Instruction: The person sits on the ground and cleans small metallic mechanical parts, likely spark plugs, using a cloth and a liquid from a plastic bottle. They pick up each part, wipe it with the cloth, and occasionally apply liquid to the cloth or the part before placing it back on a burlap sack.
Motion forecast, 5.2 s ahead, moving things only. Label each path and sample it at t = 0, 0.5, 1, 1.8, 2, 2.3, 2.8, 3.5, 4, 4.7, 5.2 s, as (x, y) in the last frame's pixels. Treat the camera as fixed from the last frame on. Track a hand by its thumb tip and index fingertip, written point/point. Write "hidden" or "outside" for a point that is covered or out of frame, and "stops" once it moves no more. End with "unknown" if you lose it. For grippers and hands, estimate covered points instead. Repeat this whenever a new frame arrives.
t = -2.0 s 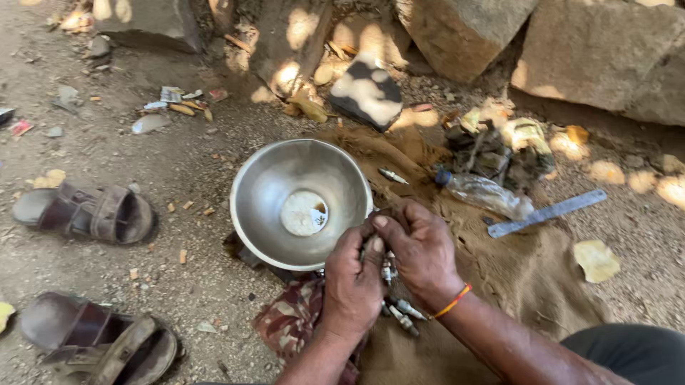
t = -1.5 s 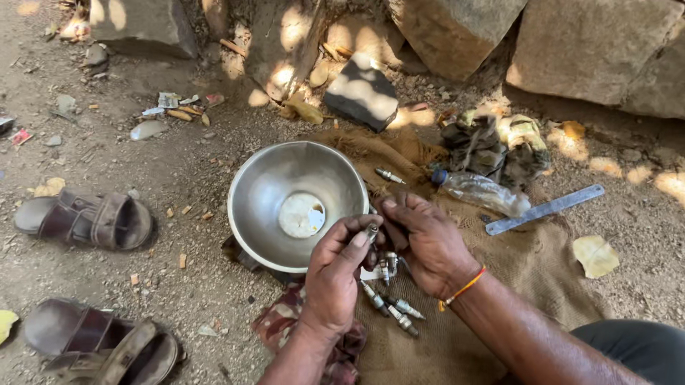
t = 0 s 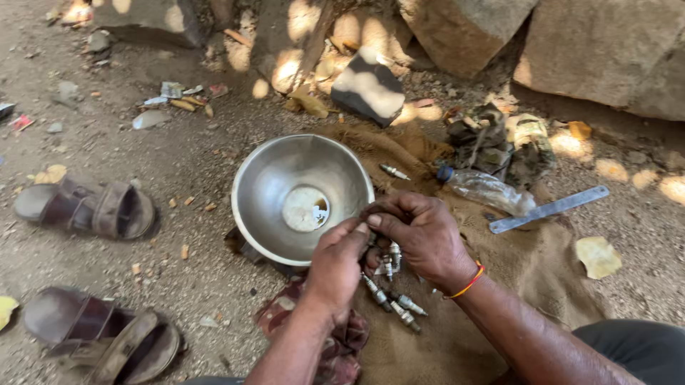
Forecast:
spark plug with white ceramic: (367, 235) (351, 223) (363, 223) (356, 226) (356, 215) (356, 223) (362, 218) (348, 225) (361, 217) (322, 212) (344, 211)
brown strip of sandpaper: (377, 212) (398, 203) (380, 210) (373, 229) (365, 222) hidden hidden hidden hidden (377, 229) (385, 202)
left hand: (365, 226)/(384, 223) (349, 217)/(358, 206) (350, 213)/(343, 212) (350, 216)/(339, 214) (355, 215)/(361, 208) (362, 214)/(358, 218) (362, 218)/(360, 215) (357, 217)/(355, 229) (356, 219)/(365, 217) (310, 195)/(331, 194) (339, 216)/(337, 211)
right hand: (373, 219)/(368, 217) (407, 200)/(402, 197) (385, 209)/(389, 200) (366, 236)/(374, 222) (373, 225)/(376, 221) (371, 222)/(378, 217) (380, 218)/(386, 220) (362, 236)/(373, 235) (371, 224)/(376, 224) (380, 218)/(377, 224) (399, 194)/(399, 188)

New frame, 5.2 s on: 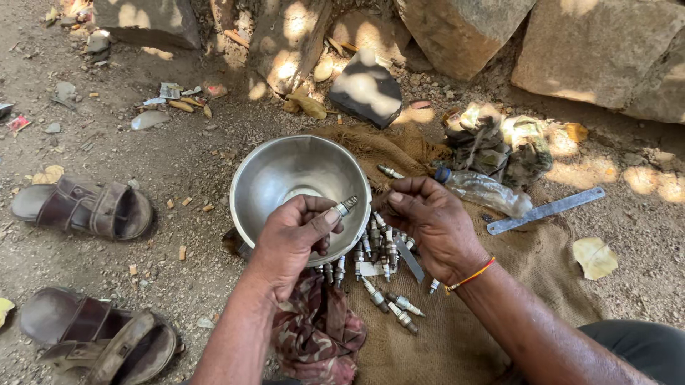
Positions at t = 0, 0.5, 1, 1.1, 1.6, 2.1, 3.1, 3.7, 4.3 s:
spark plug with white ceramic: (341, 210) (346, 226) (347, 229) (346, 234) (343, 231) (340, 234) (345, 223) (352, 229) (350, 217)
brown strip of sandpaper: (382, 201) (359, 228) (363, 235) hidden hidden hidden (363, 226) (369, 233) hidden
left hand: (337, 214)/(335, 209) (344, 213)/(338, 223) (348, 222)/(344, 232) (350, 221)/(347, 232) (347, 212)/(346, 225) (344, 218)/(343, 230) (351, 215)/(352, 228) (356, 221)/(354, 229) (353, 211)/(357, 222)
right hand: (397, 193)/(396, 186) (351, 241)/(359, 225) (368, 224)/(372, 226) (359, 242)/(362, 234) (364, 248)/(364, 236) (358, 245)/(362, 237) (362, 229)/(366, 223) (374, 218)/(372, 225) (367, 232)/(372, 225)

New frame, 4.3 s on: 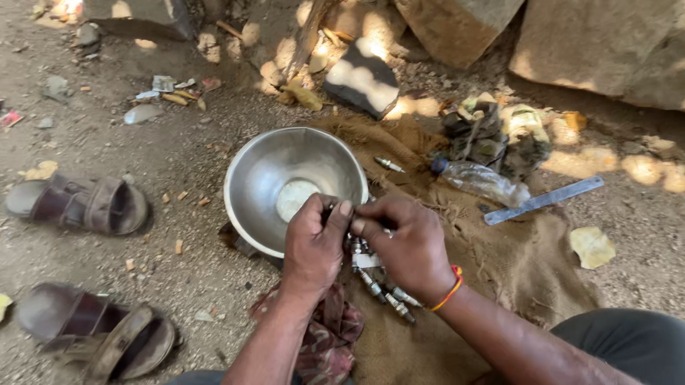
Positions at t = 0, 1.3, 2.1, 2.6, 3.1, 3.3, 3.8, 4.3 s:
spark plug with white ceramic: (342, 211) (354, 216) (347, 220) (377, 228) (345, 205) (343, 205) (341, 209) (342, 214)
brown strip of sandpaper: hidden (377, 196) (384, 207) (387, 213) (364, 209) (366, 210) (364, 221) (365, 226)
left hand: (345, 205)/(350, 216) (339, 207)/(343, 213) (349, 214)/(353, 222) (367, 222)/(370, 225) (340, 204)/(338, 195) (342, 206)/(342, 213) (350, 215)/(353, 223) (353, 217)/(354, 225)
right hand: (360, 226)/(365, 219) (391, 186)/(391, 181) (359, 222)/(362, 219) (389, 195)/(390, 195) (362, 207)/(360, 196) (358, 216)/(362, 201) (369, 215)/(366, 209) (367, 209)/(368, 219)

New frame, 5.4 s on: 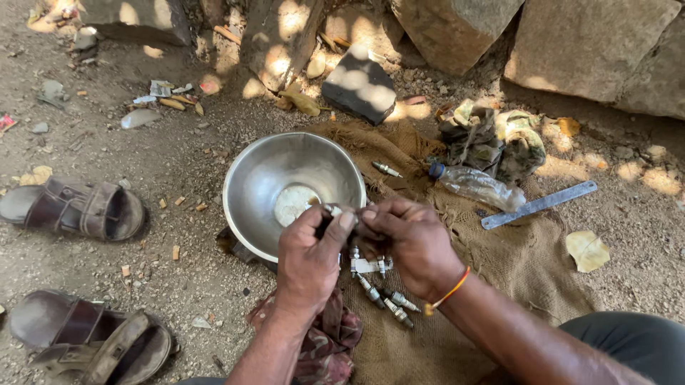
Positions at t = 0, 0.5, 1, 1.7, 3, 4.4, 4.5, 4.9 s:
spark plug with white ceramic: (338, 213) (329, 209) (334, 209) (331, 212) (321, 209) (348, 211) (347, 212) (318, 210)
brown strip of sandpaper: (364, 227) (364, 204) (358, 225) (353, 226) (354, 364) stops
left hand: (346, 217)/(355, 228) (322, 206)/(327, 209) (329, 210)/(340, 211) (324, 205)/(329, 220) (318, 195)/(312, 203) (344, 207)/(362, 211) (341, 205)/(360, 214) (309, 192)/(328, 199)
right hand: (366, 206)/(369, 221) (379, 193)/(373, 193) (361, 206)/(362, 216) (351, 232)/(365, 222) (345, 236)/(351, 219) (357, 216)/(364, 209) (355, 217)/(353, 211) (369, 331)/(353, 318)

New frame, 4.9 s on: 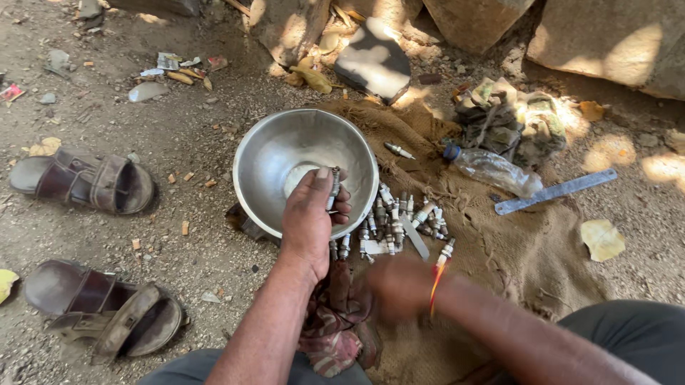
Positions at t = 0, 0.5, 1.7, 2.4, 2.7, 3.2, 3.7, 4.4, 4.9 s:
spark plug with white ceramic: (333, 189) (339, 198) (373, 199) (361, 202) (356, 204) (381, 214) (355, 204) (349, 207) (346, 199)
brown strip of sandpaper: (368, 344) (353, 316) (393, 201) (400, 193) (409, 177) (389, 207) (372, 218) (401, 200) (378, 225)
left hand: (325, 170)/(344, 179) (334, 181)/(348, 188) (368, 195)/(381, 197) (394, 210)/(401, 230) (344, 193)/(361, 195) (373, 207)/(386, 223) (353, 203)/(374, 214) (335, 190)/(354, 195) (345, 202)/(354, 191)
right hand: (379, 313)/(363, 300) (372, 309)/(375, 303) (390, 185)/(384, 168) (401, 181)/(395, 181) (412, 159)/(409, 160) (389, 190)/(390, 187) (367, 200)/(366, 194) (399, 171)/(388, 167) (367, 204)/(364, 202)

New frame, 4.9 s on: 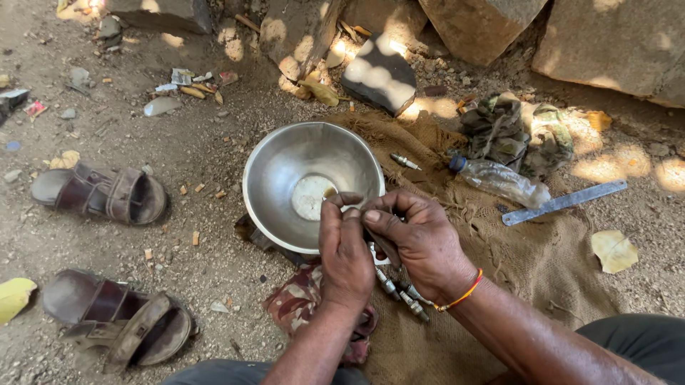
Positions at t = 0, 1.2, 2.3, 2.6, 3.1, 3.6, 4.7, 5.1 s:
spark plug with white ceramic: (351, 211) (363, 221) (379, 214) (382, 217) (381, 218) (372, 214) (361, 211) (356, 213)
brown strip of sandpaper: (382, 237) (383, 241) (394, 223) (397, 225) (395, 227) (387, 229) (387, 210) (388, 209)
left hand: (350, 213)/(360, 202) (359, 219)/(365, 205) (374, 206)/(383, 211) (383, 206)/(386, 212) (383, 212)/(384, 217) (370, 208)/(376, 211) (376, 206)/(376, 208) (379, 207)/(372, 202)
right hand: (372, 216)/(369, 213) (374, 218)/(378, 222) (389, 196)/(387, 194) (392, 199)/(391, 196) (392, 200)/(393, 197) (389, 205)/(389, 201) (392, 199)/(384, 191) (389, 201)/(388, 191)

